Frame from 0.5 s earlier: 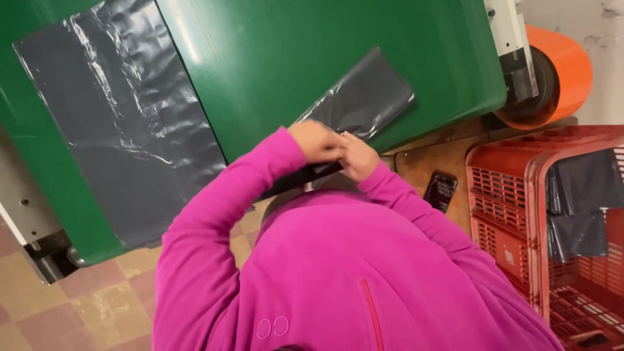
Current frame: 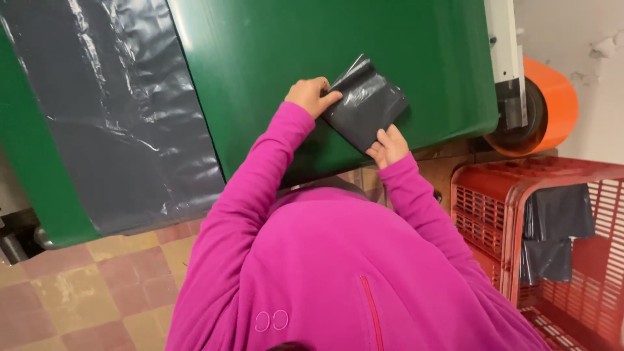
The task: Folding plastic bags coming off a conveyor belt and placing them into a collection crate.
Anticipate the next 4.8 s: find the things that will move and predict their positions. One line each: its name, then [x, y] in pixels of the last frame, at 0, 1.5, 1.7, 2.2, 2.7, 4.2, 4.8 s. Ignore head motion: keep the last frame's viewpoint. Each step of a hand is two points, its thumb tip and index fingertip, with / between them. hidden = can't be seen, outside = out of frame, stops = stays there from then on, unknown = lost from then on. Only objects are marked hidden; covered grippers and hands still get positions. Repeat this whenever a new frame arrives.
dark gray plastic bag: [366, 105] [333, 153] stops
dark gray plastic bag: [115, 105] [102, 167] [38, 175] [163, 84] [162, 86] [185, 111] [212, 122]
left hand: [340, 95]/[328, 93] [102, 252]/[103, 250] [69, 223]/[83, 221] [127, 70]/[108, 50] [138, 80]/[113, 55] [150, 93]/[161, 115] [183, 118]/[175, 111]
right hand: [381, 128]/[380, 117] [260, 218]/[261, 200] [241, 193]/[243, 165] [227, 61]/[226, 54] [216, 50]/[221, 31] [219, 138]/[217, 137] [247, 128]/[252, 124]

